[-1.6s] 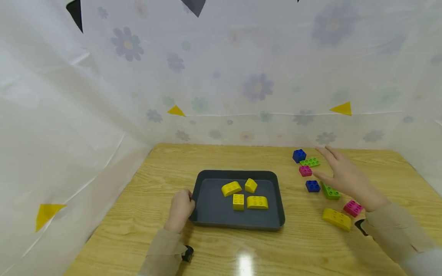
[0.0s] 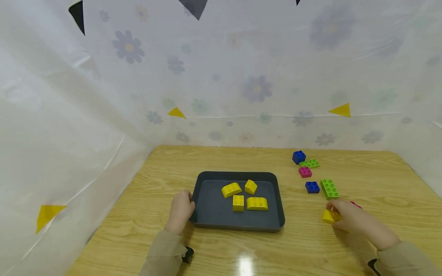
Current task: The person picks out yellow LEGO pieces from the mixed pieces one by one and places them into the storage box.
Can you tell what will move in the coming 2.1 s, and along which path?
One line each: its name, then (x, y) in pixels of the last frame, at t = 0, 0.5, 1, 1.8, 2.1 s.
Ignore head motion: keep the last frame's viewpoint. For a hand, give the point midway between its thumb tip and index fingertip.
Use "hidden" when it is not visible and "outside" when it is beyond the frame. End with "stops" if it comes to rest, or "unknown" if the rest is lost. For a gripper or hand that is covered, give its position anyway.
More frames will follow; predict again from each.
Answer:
long yellow LEGO brick: (334, 219) (335, 220) (332, 213) (305, 189) hidden
right hand: (332, 217) (332, 218) (330, 211) (302, 188) unknown

